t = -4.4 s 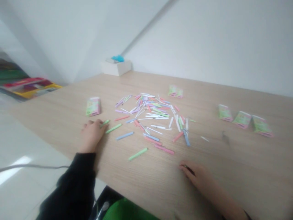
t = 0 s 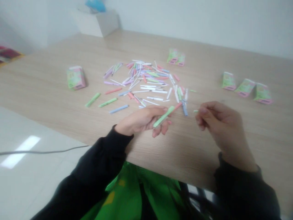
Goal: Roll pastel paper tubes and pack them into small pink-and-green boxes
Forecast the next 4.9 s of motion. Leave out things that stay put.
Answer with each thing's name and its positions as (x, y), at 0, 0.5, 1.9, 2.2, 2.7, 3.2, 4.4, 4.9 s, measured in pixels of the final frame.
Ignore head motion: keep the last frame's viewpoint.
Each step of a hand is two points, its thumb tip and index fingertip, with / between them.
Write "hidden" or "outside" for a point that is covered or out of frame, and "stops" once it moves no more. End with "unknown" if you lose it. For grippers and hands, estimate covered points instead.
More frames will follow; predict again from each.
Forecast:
light green tube: (163, 117) (168, 123) (175, 121) (172, 121) (166, 119) (165, 126) (163, 120) (162, 120)
thin pale green stick: (196, 111) (191, 114) hidden hidden hidden hidden (173, 127) (172, 125)
left hand: (169, 111)/(171, 121) (172, 116)/(176, 124) (180, 118)/(185, 125) (179, 117)/(182, 122) (169, 122)/(171, 120) (167, 126)/(170, 131) (175, 127)/(163, 137) (174, 125)/(164, 135)
right hand: (195, 107)/(198, 114) (192, 110)/(194, 116) (186, 121)/(186, 110) (185, 117)/(183, 109) (175, 121)/(170, 122) (171, 125)/(166, 125) (176, 126)/(178, 128) (173, 123)/(175, 128)

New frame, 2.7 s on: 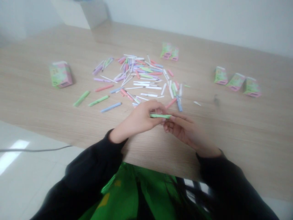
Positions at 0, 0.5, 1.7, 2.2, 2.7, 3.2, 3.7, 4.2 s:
light green tube: (161, 116) (160, 123) (156, 117) (155, 117) (154, 117) (149, 118) (134, 118) (136, 118)
thin pale green stick: hidden hidden (168, 124) (167, 122) (167, 121) (167, 120) (171, 111) hidden
left hand: (164, 118)/(166, 116) (162, 123)/(165, 128) (169, 123)/(158, 134) (169, 122)/(158, 132) (166, 121)/(157, 131) (159, 120)/(150, 131) (143, 118)/(142, 122) (143, 117)/(146, 121)
right hand: (169, 118)/(165, 118) (166, 121)/(161, 122) (170, 123)/(173, 124) (167, 119)/(170, 125) (167, 122)/(169, 122) (171, 120)/(172, 121) (174, 112)/(171, 111) (155, 103)/(153, 106)

